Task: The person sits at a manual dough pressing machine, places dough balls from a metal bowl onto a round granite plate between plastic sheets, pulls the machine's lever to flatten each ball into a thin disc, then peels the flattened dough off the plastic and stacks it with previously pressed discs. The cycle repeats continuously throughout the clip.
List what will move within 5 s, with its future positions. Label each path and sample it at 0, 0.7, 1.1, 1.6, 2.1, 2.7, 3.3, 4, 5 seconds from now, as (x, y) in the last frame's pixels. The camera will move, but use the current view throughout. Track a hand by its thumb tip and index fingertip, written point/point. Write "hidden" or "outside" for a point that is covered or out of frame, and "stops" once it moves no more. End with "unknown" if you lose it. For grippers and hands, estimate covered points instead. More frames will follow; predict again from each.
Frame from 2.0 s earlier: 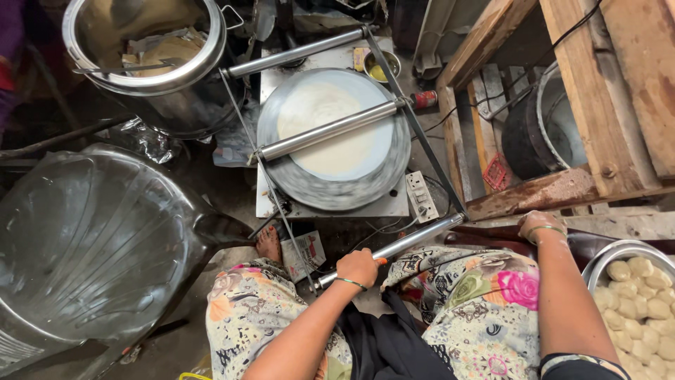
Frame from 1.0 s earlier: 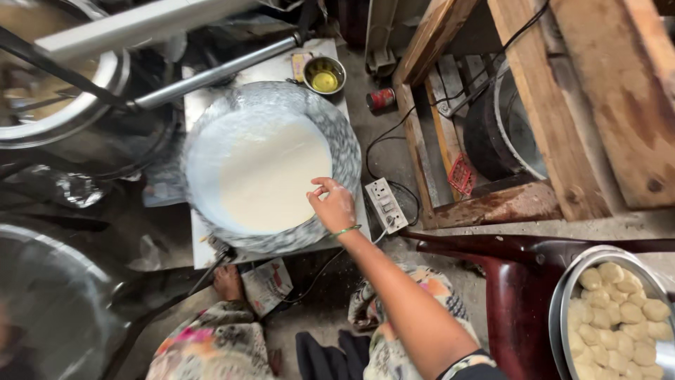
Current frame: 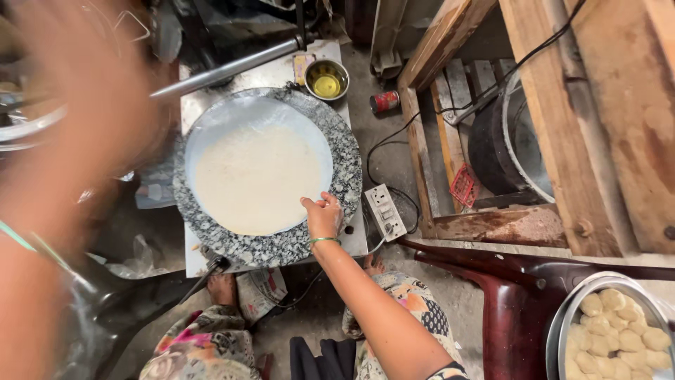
round pale blue plastic sheet: (259, 167) (261, 163) (264, 162) (259, 162) (259, 163) (263, 163) (262, 163) (259, 162) outside
flattened dough disc: (258, 179) (258, 179) (258, 179) (252, 177) (257, 177) (258, 175) (259, 175) (256, 176) (2, 164)
round pale blue plastic sheet: hidden hidden hidden (329, 165) hidden hidden hidden (325, 168) (276, 154)
right hand: (302, 200)/(319, 195) (314, 193)/(323, 189) (323, 190)/(326, 195) (321, 190)/(317, 186) (319, 194)/(313, 187) (336, 187)/(330, 193) (336, 185)/(331, 191) (316, 201)/(321, 181) (308, 205)/(324, 171)

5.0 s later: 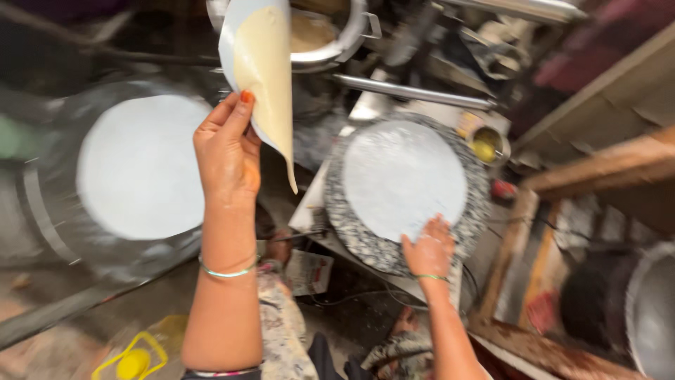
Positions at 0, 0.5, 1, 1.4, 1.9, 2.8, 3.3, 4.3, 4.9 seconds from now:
round pale blue plastic sheet: (253, 69) (48, 95) outside (40, 118) (168, 165) (168, 165) (168, 165) (168, 165) hidden
flattened dough disc: (264, 76) (79, 106) (36, 143) (70, 116) (171, 168) (171, 168) (171, 168) (171, 168) hidden
round pale blue plastic sheet: (404, 180) (416, 207) stops
round pale blue plastic sheet: (146, 167) (146, 167) (166, 161) (340, 195) (421, 220) (349, 139) (333, 143) (397, 220) (433, 241)
left hand: (245, 100)/(247, 91) (24, 117)/(27, 104) outside (16, 149)/(15, 135) (363, 211)/(351, 207) (320, 179)/(320, 173) (308, 181)/(307, 176) (349, 208)/(347, 206) (350, 206)/(351, 199)
right hand: (404, 237)/(435, 218) (219, 185)/(259, 150) (234, 154)/(251, 142) (403, 214)/(423, 207) (464, 244)/(473, 237) (465, 131)/(473, 142) (401, 189)/(405, 174) (408, 233)/(425, 200) (351, 237)/(387, 201)

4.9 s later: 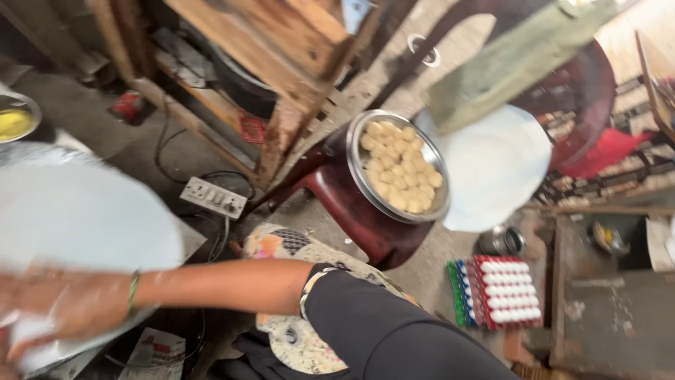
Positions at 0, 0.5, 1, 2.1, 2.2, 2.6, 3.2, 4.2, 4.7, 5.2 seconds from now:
round pale blue plastic sheet: (45, 231) (45, 231) (45, 231) (45, 231) (45, 231) (45, 231) (45, 231) (46, 229) (58, 222) (96, 261)
round pale blue plastic sheet: (79, 232) hidden hidden outside outside outside outside outside outside outside
right hand: (25, 347)/outside (335, 140)/(342, 139) (365, 129)/(381, 120) outside outside outside outside (50, 180)/(73, 169) (88, 182)/(98, 177) (136, 235)/(143, 229)

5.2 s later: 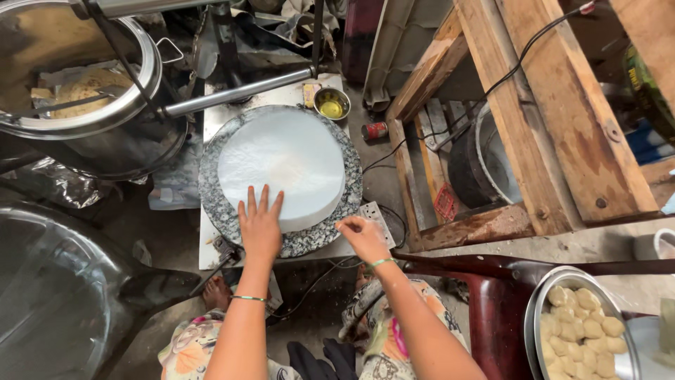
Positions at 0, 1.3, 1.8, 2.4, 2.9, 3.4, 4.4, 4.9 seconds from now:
steel roller press lever: (227, 63) outside (289, 56) (355, 163) (278, 175) stops
round pale blue plastic sheet: (281, 167) (291, 166) (291, 166) (288, 189) stops
left hand: (264, 216)/(280, 182) (237, 15)/outside unknown
right hand: (337, 223)/(340, 222) (305, 208)/(307, 208) (312, 201)/(312, 201) (426, 218)/(431, 214) (461, 253)/(468, 252) (456, 262)/(462, 256) (437, 258)/(447, 248) (440, 262)/(452, 255)

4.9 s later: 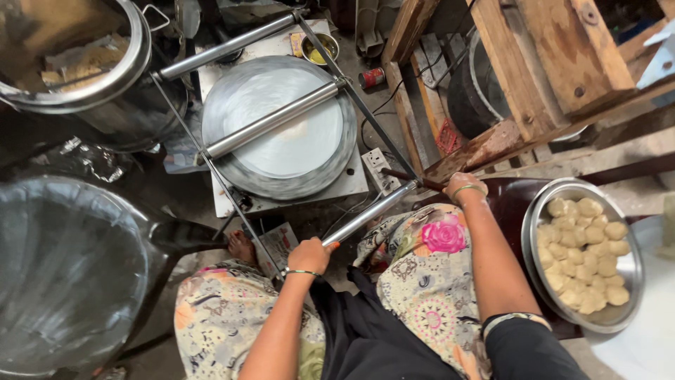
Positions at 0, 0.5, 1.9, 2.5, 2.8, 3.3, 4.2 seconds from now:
right hand: (443, 190)/(455, 183) (441, 192)/(452, 185) (443, 194)/(454, 189) (443, 195)/(453, 189) (444, 195)/(454, 189) (445, 195)/(455, 190) (468, 178)/(467, 181)

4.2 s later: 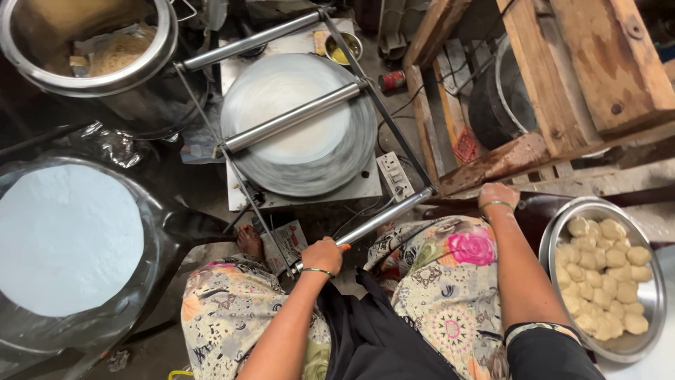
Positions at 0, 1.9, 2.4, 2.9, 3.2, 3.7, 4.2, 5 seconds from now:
steel roller press lever: (293, 117) hidden hidden (265, 35) (254, 37) stops
round pale blue plastic sheet: hidden hidden hidden hidden (339, 107) (303, 104) (311, 110) (314, 117)
round pale blue plastic sheet: (288, 110) (296, 139) (286, 134) (285, 133) (284, 132) (263, 125) (268, 134) (139, 100)
dough ball: (287, 114) (287, 114) (287, 114) (300, 121) (297, 123) (275, 103) (277, 117) (143, 92)
right hand: (486, 190)/(484, 193) (328, 145)/(343, 133) (333, 145)/(353, 136) (338, 140)/(344, 137) (331, 136)/(336, 136) (290, 155)/(294, 153) (333, 119)/(334, 124) (353, 120)/(373, 109)

